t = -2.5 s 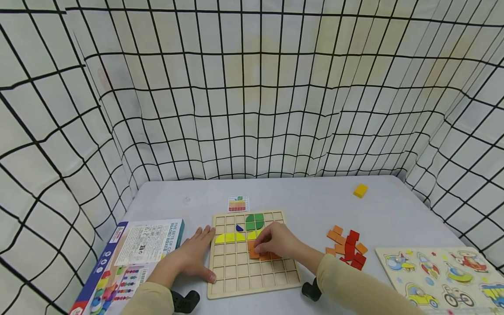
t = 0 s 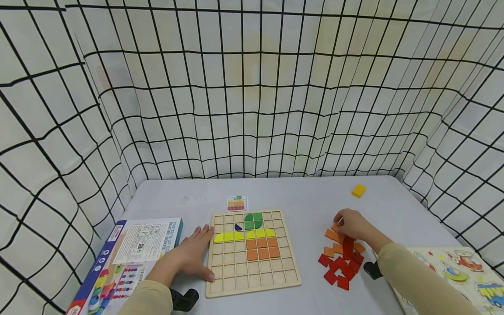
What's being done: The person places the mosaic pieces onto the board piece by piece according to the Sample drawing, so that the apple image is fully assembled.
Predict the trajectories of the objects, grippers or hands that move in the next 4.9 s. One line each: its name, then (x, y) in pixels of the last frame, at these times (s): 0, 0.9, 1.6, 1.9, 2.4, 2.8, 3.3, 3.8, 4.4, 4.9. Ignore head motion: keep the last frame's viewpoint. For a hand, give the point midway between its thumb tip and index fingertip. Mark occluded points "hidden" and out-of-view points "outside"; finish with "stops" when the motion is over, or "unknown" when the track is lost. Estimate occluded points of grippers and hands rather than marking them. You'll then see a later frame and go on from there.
orange square tile: (336, 227) (279, 225) (240, 244) stops
orange square tile: (331, 234) (331, 234) (331, 234) (331, 234) (331, 234) (331, 234) (331, 234) (329, 234) (307, 226) (261, 236)
right hand: (325, 227) (270, 224) (231, 241) (231, 243) (231, 243) (241, 236) (300, 224) (317, 234) (296, 226) (251, 233)

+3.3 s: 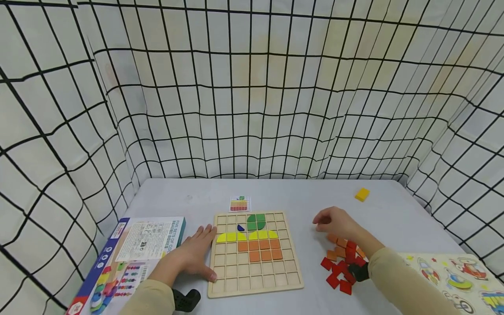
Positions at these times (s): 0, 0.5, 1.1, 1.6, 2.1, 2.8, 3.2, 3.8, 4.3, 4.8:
orange square tile: (332, 238) (332, 237) (311, 228) (264, 237) (244, 257) stops
orange square tile: (342, 242) (342, 242) (342, 242) (342, 242) (342, 242) (342, 242) (342, 242) (342, 242) (342, 242) (325, 231)
right hand: (303, 226) (320, 236) (299, 228) (255, 234) (234, 252) (234, 255) (266, 239) (325, 236) (328, 240) (312, 231)

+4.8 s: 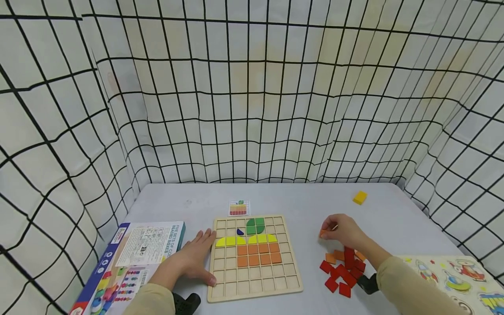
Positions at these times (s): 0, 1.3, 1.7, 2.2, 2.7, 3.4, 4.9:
orange square tile: (324, 234) (232, 250) stops
orange square tile: (330, 258) (330, 258) (330, 258) (330, 258) (330, 258) (331, 257) (281, 238)
right hand: (311, 233) (224, 245) (223, 247) (223, 248) (244, 238) (317, 249) (272, 235)

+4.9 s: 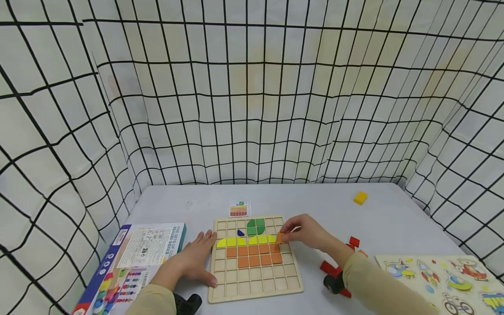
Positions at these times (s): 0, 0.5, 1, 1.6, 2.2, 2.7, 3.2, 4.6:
orange square tile: (281, 238) (243, 248) (232, 261) stops
orange square tile: (340, 255) (340, 255) (340, 255) (340, 255) (340, 255) (340, 255) (339, 254) (254, 247)
right hand: (272, 236) (234, 245) (222, 256) (223, 260) (242, 250) (302, 243) (327, 254) (244, 242)

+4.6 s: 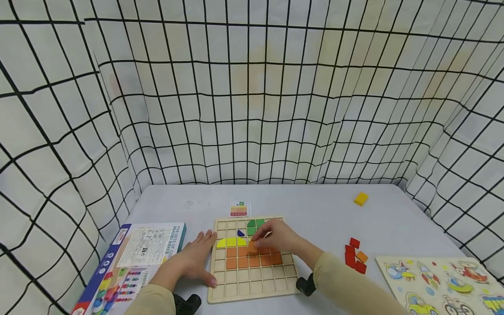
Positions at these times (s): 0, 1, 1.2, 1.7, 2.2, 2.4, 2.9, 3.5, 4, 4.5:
orange square tile: (254, 248) (221, 253) stops
orange square tile: (362, 256) (362, 256) (362, 256) (362, 256) (362, 256) (362, 256) (362, 256) (362, 256) (361, 256) (353, 246)
right hand: (244, 242) (212, 249) (211, 249) (212, 250) (213, 251) (214, 250) (259, 235) (340, 242) (349, 251) (340, 245)

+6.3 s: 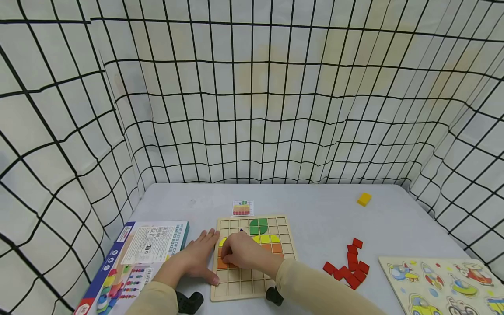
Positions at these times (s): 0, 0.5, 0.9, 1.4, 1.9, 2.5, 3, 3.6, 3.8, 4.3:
red square tile: (328, 268) (328, 268) (328, 268) (328, 267) (327, 264) (282, 254) (230, 273) (221, 276) stops
right hand: (214, 259) (239, 246) (299, 236) (317, 263) (313, 264) (273, 252) (222, 267) (212, 270) stops

